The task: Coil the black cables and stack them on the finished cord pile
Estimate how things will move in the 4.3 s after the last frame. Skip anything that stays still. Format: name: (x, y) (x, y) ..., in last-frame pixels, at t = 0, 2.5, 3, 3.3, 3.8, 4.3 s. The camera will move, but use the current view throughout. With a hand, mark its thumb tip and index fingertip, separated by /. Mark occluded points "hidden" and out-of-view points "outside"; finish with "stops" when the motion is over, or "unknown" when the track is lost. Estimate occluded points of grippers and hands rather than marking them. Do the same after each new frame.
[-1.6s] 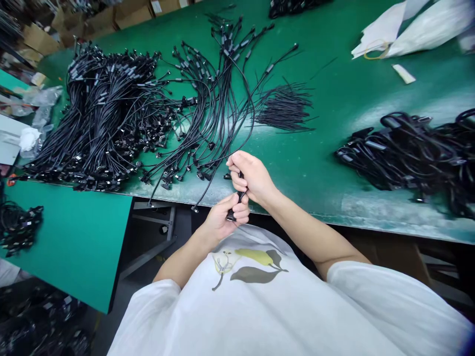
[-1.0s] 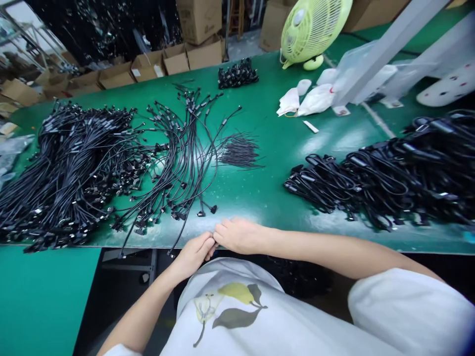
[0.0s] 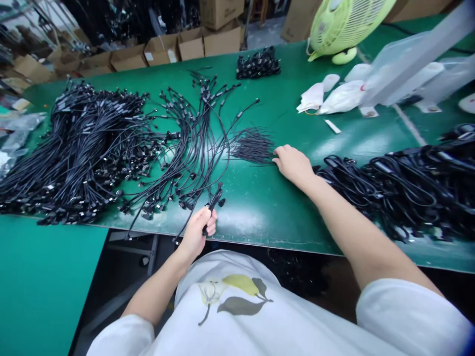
black cable: (212, 206) (234, 190) (230, 185) (232, 190) (235, 197) (244, 211)
right hand: (274, 158)/(275, 156) (230, 199)/(230, 199) (221, 197)/(226, 199) (224, 211)/(225, 212) (236, 202)/(235, 207) (240, 208)/(234, 205)

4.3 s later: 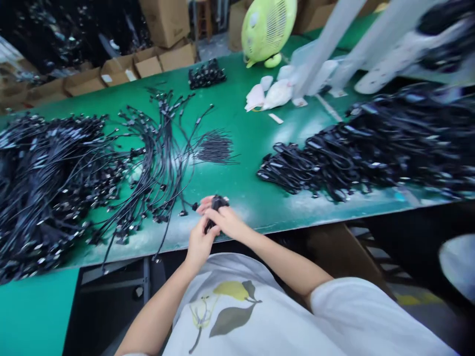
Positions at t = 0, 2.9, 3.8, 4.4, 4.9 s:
black cable: (214, 212) (183, 225) (165, 213) (168, 214) (176, 227)
left hand: (218, 224)/(214, 213) (186, 229)/(187, 228) (159, 220)/(175, 221) (150, 211)/(166, 225) (186, 235)/(189, 230)
right hand: (207, 209)/(203, 208) (193, 215)/(197, 216) (166, 231)/(176, 233) (170, 195)/(175, 202) (167, 210)/(171, 218)

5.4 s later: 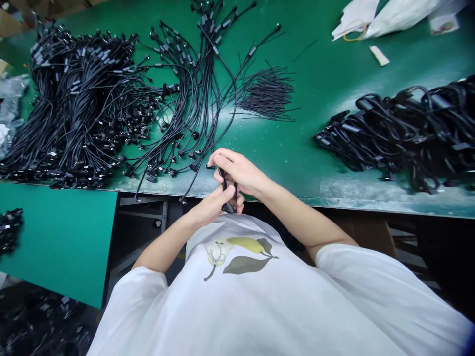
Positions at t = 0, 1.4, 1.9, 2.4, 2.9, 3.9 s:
black cable: (227, 191) (240, 183) (239, 185) (218, 167) (214, 170) (228, 154)
left hand: (238, 185)/(242, 194) (242, 184)/(244, 196) (241, 178)/(248, 189) (214, 149)/(219, 152) (211, 153)/(214, 163) (223, 161)/(227, 151)
right hand: (210, 157)/(210, 165) (233, 143)/(230, 148) (243, 133)/(240, 150) (219, 187)/(218, 141) (224, 178)/(215, 160) (228, 167)/(227, 171)

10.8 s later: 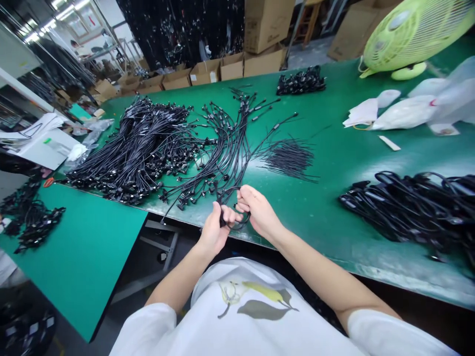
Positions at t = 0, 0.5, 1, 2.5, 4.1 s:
black cable: (232, 209) (227, 209) (231, 216) (263, 222) (260, 204)
left hand: (216, 198)/(227, 219) (212, 200)/(219, 210) (234, 220)/(234, 232) (259, 222)/(256, 227) (260, 206)/(260, 214)
right hand: (241, 186)/(240, 198) (240, 197)/(237, 206) (236, 202)/(232, 207) (267, 222)/(266, 222) (310, 182)/(310, 181)

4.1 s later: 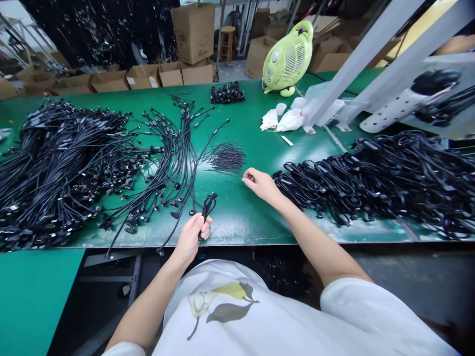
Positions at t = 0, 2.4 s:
black cable: (207, 211) (203, 197)
left hand: (206, 215)/(210, 220) (202, 202)/(200, 185)
right hand: (244, 180)/(244, 179) (211, 199)/(210, 201)

